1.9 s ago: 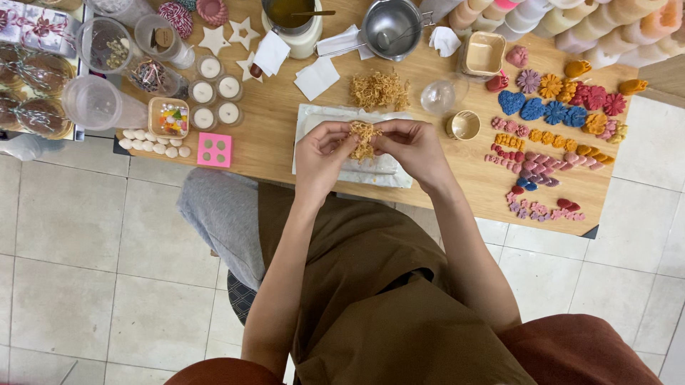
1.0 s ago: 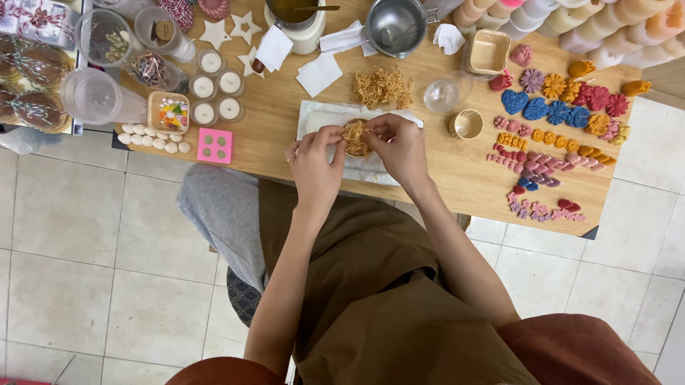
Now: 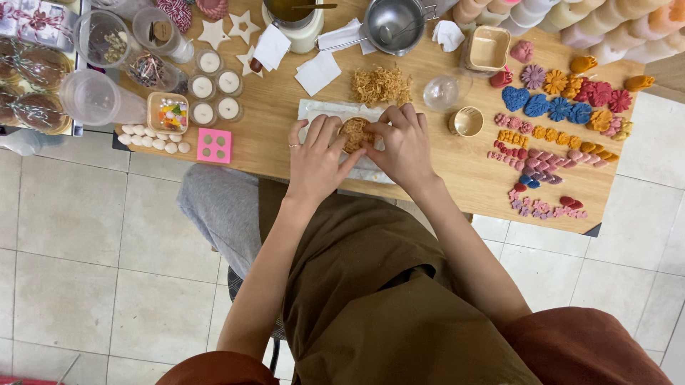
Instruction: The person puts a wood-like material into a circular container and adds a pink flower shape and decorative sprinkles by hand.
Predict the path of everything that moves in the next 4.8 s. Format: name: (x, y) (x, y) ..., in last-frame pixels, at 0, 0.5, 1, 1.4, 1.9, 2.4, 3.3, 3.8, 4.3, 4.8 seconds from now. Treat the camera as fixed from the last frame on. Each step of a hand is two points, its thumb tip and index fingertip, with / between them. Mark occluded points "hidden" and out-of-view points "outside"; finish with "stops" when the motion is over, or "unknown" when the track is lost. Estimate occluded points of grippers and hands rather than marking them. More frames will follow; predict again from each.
left hand: (357, 149)/(344, 138) (351, 145)/(352, 131) (341, 145)/(346, 137) (341, 143)/(343, 137) (349, 145)/(349, 138) (348, 132)/(351, 109) (359, 154)/(359, 134) (375, 168)/(362, 134) (365, 150)/(350, 124) (367, 152)/(344, 95)
right hand: (367, 147)/(369, 131) (368, 140)/(368, 126) (372, 145)/(368, 129) (365, 163)/(367, 149) (368, 157)/(358, 130) (392, 139)/(392, 122) (370, 148)/(371, 131) (385, 141)/(378, 128) (384, 145)/(377, 124) (383, 154)/(373, 131)

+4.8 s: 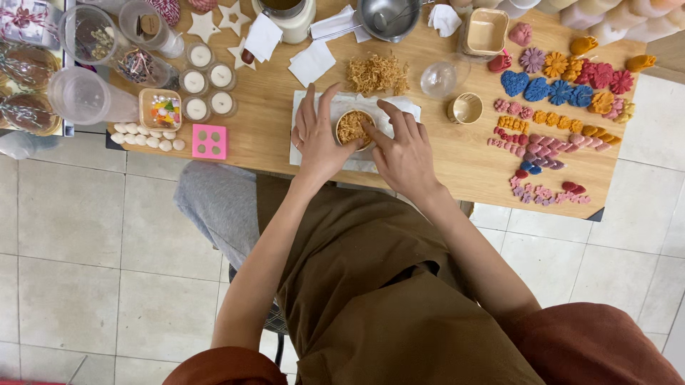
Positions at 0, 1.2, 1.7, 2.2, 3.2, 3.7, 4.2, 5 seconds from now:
clump of tan wood shavings: (353, 128) hidden hidden hidden (354, 99) (342, 98) (345, 105) (350, 114)
round gold container: (354, 129) hidden hidden hidden (346, 107) stops
left hand: (363, 146)/(337, 88) (337, 126)/(333, 112) (335, 91)/(328, 73) (337, 102)/(328, 73) (352, 137)/(342, 108) (343, 133)/(336, 113) (343, 135)/(337, 118) (349, 136)/(340, 103)
right hand: (378, 148)/(366, 124) (364, 131)/(347, 108) unknown

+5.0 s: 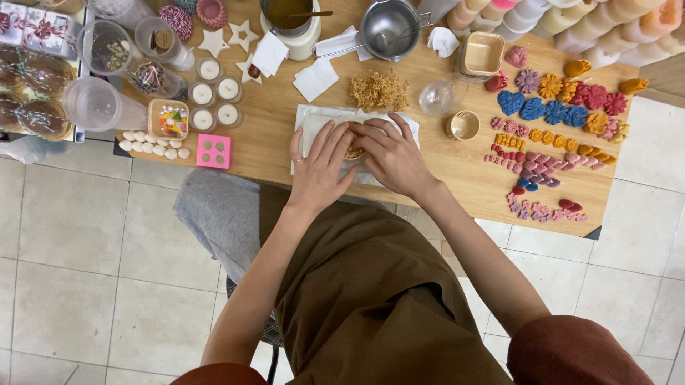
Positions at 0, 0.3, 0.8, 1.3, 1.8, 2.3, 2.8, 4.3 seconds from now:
pink wax flower: (515, 58) (515, 58) (515, 58) (515, 58) (515, 58) (520, 53) (550, 29) (340, 144)
left hand: (354, 165)/(347, 135) (354, 166)/(343, 145) (359, 177)/(349, 144) (372, 187)/(367, 184) (426, 186)/(426, 158) (448, 169)/(453, 136) (446, 169)/(451, 137) (330, 210)/(325, 188)
right hand: (367, 158)/(356, 141) (376, 158)/(363, 137) (372, 164)/(367, 133) (411, 161)/(414, 156) (543, 69)/(567, 45) (531, 48)/(535, 41) (554, 30)/(562, 24) (350, 135)/(354, 129)

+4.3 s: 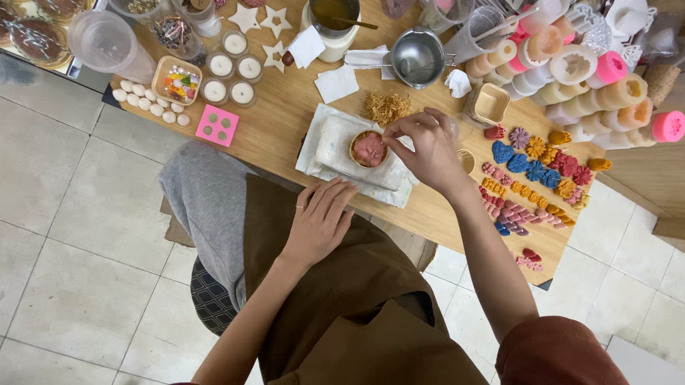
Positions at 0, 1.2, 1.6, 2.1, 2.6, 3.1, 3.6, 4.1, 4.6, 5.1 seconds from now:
round gold container: (368, 150) (373, 148) (373, 151) (372, 156) (366, 158) (366, 158) (366, 158) (366, 158) (379, 160) (394, 161)
pink wax flower: (369, 148) (375, 146) (373, 149) (373, 156) (367, 157) (367, 157) (367, 157) (367, 157) (380, 159) (394, 161)
small cream dried flower sprig: hidden hidden hidden hidden hidden hidden hidden outside (415, 158) (426, 143)
left hand: (351, 210)/(353, 186) (372, 179)/(360, 141) (370, 177)/(351, 131) (368, 180)/(364, 143) (213, 128)/(181, 101) outside (154, 4)/outside outside (412, 158)/(411, 156) (401, 187)/(393, 135)
right hand: (386, 141)/(390, 136) (377, 168)/(391, 128) (375, 181)/(400, 125) (384, 179)/(398, 127) (382, 179)/(399, 132) (387, 156)/(395, 133) (404, 150)/(412, 131) (376, 134)/(376, 116) (409, 171)/(420, 151) (435, 154)/(434, 142)

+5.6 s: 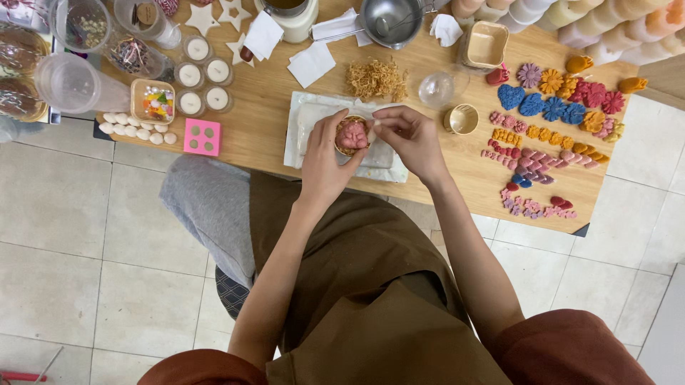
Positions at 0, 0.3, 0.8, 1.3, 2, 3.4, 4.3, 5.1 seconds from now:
small round brown tag: hidden hidden hidden hidden hidden hidden (93, 7) (359, 155)
left hand: (365, 152)/(346, 110) (364, 150)/(345, 109) (366, 151)/(344, 111) (367, 150)/(344, 109) (366, 150)/(342, 108) (133, 9)/(135, 12) outside (329, 166)/(343, 148)
right hand: (378, 128)/(376, 116) (375, 131)/(376, 113) (372, 131)/(372, 113) (370, 131)/(366, 120) (369, 131)/(368, 119) (425, 118)/(427, 106) (416, 114)/(419, 103) (380, 162)/(377, 137)

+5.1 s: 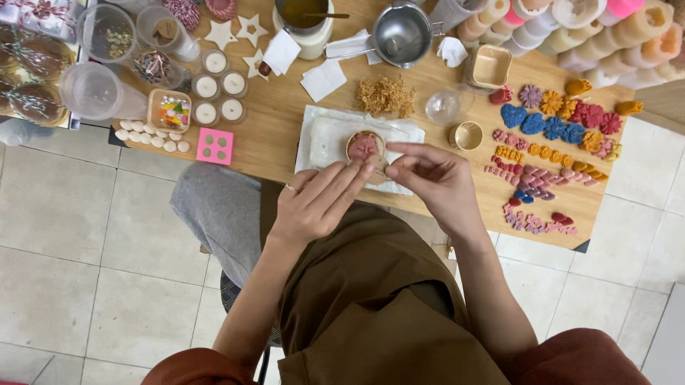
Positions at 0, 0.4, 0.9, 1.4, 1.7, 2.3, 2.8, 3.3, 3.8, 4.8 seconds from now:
clear plastic dome lid: (443, 107) (443, 107) (443, 107) (443, 107) (443, 107) (441, 111) (434, 130) (420, 165) (390, 187) (363, 152)
left hand: (349, 175)/(365, 159) (353, 167)/(336, 127) (360, 174)/(346, 134) (360, 176)/(348, 137) (369, 181)/(349, 137) (374, 181)/(346, 134) (371, 183)/(342, 134) (404, 181)/(400, 148) (378, 188)/(374, 167) (348, 171)/(345, 150)
right hand: (396, 173)/(394, 150) (388, 168)/(388, 159) (379, 168)/(382, 161) (380, 170)/(382, 163) (453, 129)/(453, 123) (468, 118)/(462, 99) (490, 115)/(507, 87) (447, 185)/(420, 189) (386, 216)/(395, 160) (369, 173)/(356, 137)

